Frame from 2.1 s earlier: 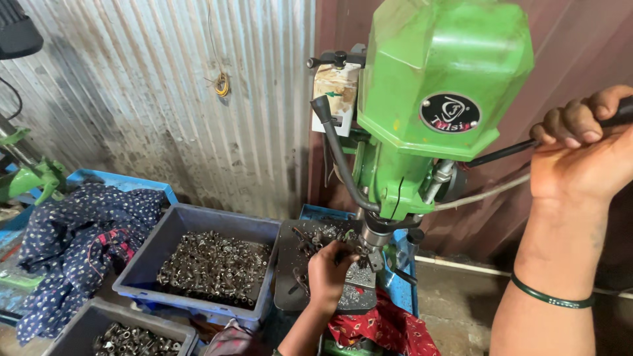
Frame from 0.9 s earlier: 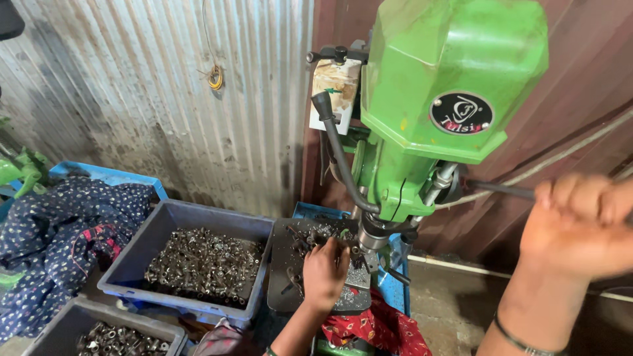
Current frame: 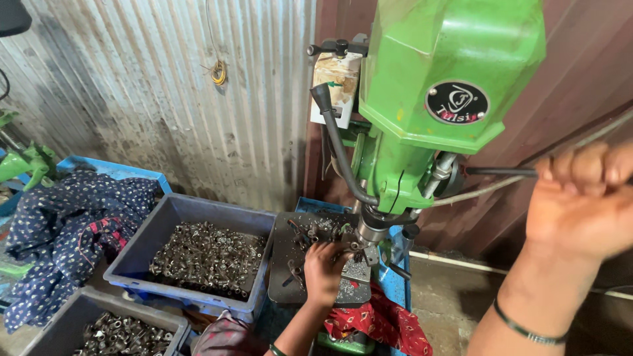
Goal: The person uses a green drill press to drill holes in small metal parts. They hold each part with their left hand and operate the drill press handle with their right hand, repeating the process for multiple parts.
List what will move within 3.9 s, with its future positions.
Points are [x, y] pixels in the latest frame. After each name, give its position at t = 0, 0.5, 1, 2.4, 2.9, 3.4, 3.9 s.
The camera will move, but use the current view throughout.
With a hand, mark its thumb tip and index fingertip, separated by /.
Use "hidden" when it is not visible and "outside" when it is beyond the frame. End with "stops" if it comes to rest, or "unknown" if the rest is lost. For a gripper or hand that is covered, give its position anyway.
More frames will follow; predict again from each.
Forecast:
black drill press feed handle: [542, 173] [529, 230] [531, 194] [530, 157] [530, 143] stops
small dark metal part: hidden hidden hidden hidden hidden [318, 238] [344, 245]
left hand: [356, 248]/[350, 238] [352, 245]/[345, 228] [347, 238]/[344, 224] [340, 240]/[336, 230] [310, 230]/[320, 219] [329, 223]/[325, 215] [351, 245]/[345, 235]
right hand: outside/[600, 198] [627, 287]/[567, 282] [630, 210]/[579, 226] [619, 130]/[604, 164] [611, 107]/[596, 140] outside/[596, 145] outside/[601, 141]

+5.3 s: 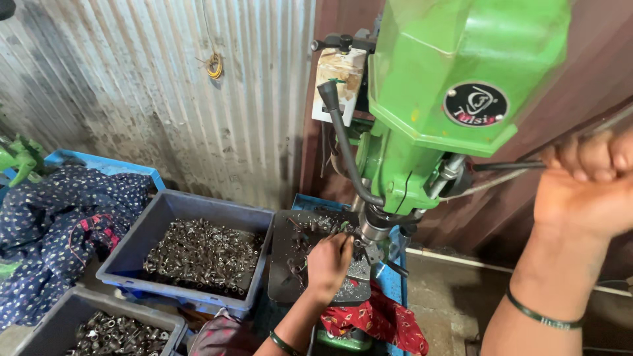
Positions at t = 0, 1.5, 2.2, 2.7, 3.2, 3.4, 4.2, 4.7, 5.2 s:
black drill press feed handle: [547, 164] [530, 223] [543, 140] [547, 143] [545, 144] [542, 144] [517, 228] [540, 144] [548, 140]
small dark metal part: hidden hidden hidden [330, 224] [356, 248] [356, 248] hidden hidden hidden
left hand: [355, 232]/[348, 239] [352, 242]/[347, 224] [329, 216]/[324, 196] [346, 218]/[340, 210] [357, 248]/[348, 231] [362, 251]/[352, 235] [340, 241]/[324, 218] [356, 235]/[351, 238] [348, 244]/[349, 233]
right hand: outside/[616, 182] outside/[571, 268] outside/[596, 147] outside/[599, 148] outside/[597, 151] outside/[595, 150] [610, 293]/[547, 279] outside/[594, 147] outside/[611, 128]

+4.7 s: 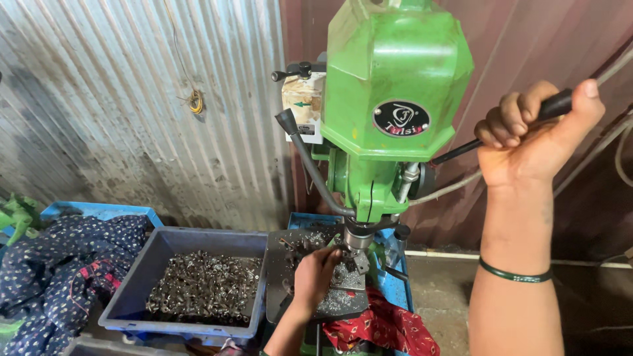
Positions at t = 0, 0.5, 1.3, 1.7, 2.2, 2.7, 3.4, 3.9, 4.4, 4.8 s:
black drill press feed handle: [490, 138] [496, 133] [504, 143] [493, 224] [503, 223] [506, 225] [507, 131] stops
small dark metal part: hidden hidden hidden hidden hidden hidden hidden [285, 257] [339, 261] [345, 264]
left hand: [342, 245]/[338, 249] [335, 255]/[335, 245] [347, 260]/[345, 250] [342, 253]/[342, 243] [343, 252]/[341, 244] [341, 251]/[342, 242] [278, 239]/[267, 217] [296, 250]/[281, 238] [343, 261]/[331, 235] [350, 265]/[339, 249]
right hand: [606, 88]/[536, 135] [589, 94]/[549, 116] [598, 118]/[549, 141] [579, 267]/[539, 265] [589, 267]/[552, 271] [586, 267]/[553, 276] [587, 92]/[546, 116] [596, 101]/[551, 118] [593, 101]/[552, 121] [592, 107]/[552, 129]

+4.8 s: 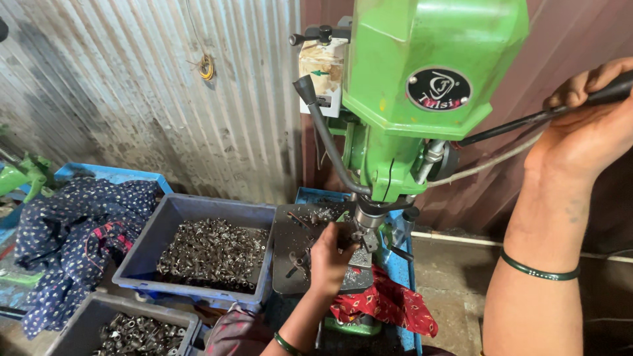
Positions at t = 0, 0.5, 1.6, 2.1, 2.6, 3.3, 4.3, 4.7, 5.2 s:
black drill press feed handle: [539, 117] [521, 211] [535, 113] [532, 118] [526, 174] [520, 209] [529, 141] stops
small dark metal part: hidden hidden hidden hidden hidden hidden hidden [306, 213] [355, 235]
left hand: [359, 242]/[348, 225] [359, 237]/[347, 220] [347, 228]/[342, 226] [347, 238]/[345, 227] [362, 247]/[344, 209] [356, 255]/[343, 213] [311, 210]/[320, 196] [310, 216]/[309, 194] [363, 237]/[353, 227]
right hand: outside/[593, 111] [618, 261]/[563, 260] outside/[593, 110] [613, 75]/[594, 114] [618, 199]/[574, 218] [622, 265]/[557, 255] [617, 118]/[592, 153] outside/[595, 142] outside/[596, 141]

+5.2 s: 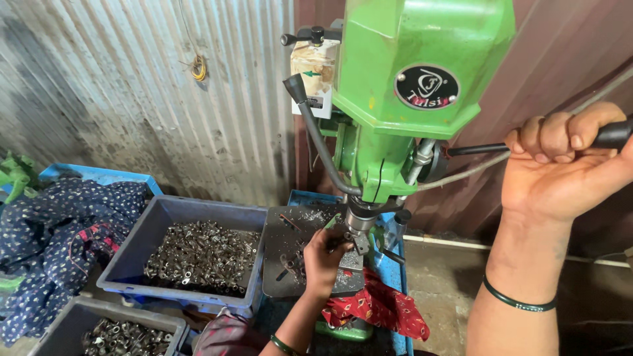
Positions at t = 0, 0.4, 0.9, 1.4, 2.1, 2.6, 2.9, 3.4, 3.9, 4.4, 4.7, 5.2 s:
black drill press feed handle: [522, 145] [505, 210] [506, 208] [523, 141] [520, 156] [510, 211] [521, 171] [518, 127] [518, 129] [523, 126] stops
small dark metal part: hidden hidden hidden hidden hidden hidden hidden hidden [283, 266] [331, 242] [331, 229] [344, 241]
left hand: [354, 240]/[345, 230] [349, 240]/[340, 227] [346, 238]/[341, 228] [331, 228]/[326, 230] [345, 237]/[339, 232] [336, 235]/[329, 221] [339, 235]/[334, 224] [297, 251]/[296, 232] [294, 263]/[292, 242] [343, 234]/[340, 224] [342, 224]/[335, 217] [340, 244]/[335, 235]
right hand: outside/[583, 143] [604, 258]/[542, 252] [613, 254]/[547, 247] [627, 123]/[582, 142] [615, 157]/[578, 169] [609, 271]/[545, 258] outside/[579, 197] [594, 95]/[576, 126] [590, 94]/[576, 130] [629, 96]/[575, 133] [629, 100]/[580, 126] [630, 94]/[575, 131]

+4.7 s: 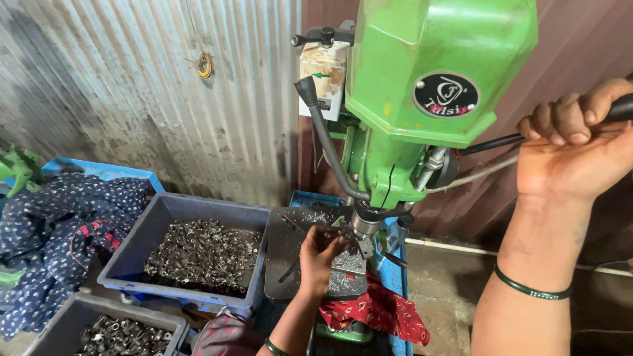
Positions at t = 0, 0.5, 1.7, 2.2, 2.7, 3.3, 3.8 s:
black drill press feed handle: [532, 134] [533, 133] [521, 213] [537, 125] [534, 128] [515, 217] [517, 217]
small dark metal part: [336, 232] [348, 244] hidden hidden hidden hidden hidden
left hand: [347, 227]/[340, 220] [345, 247]/[340, 238] [317, 231]/[307, 213] [346, 229]/[344, 242] [354, 244]/[349, 234] [345, 241]/[346, 232] [346, 241]/[345, 231]
right hand: outside/[593, 135] outside/[588, 140] outside/[565, 256] outside/[593, 133] outside/[599, 128] [612, 268]/[556, 270] [622, 266]/[562, 264]

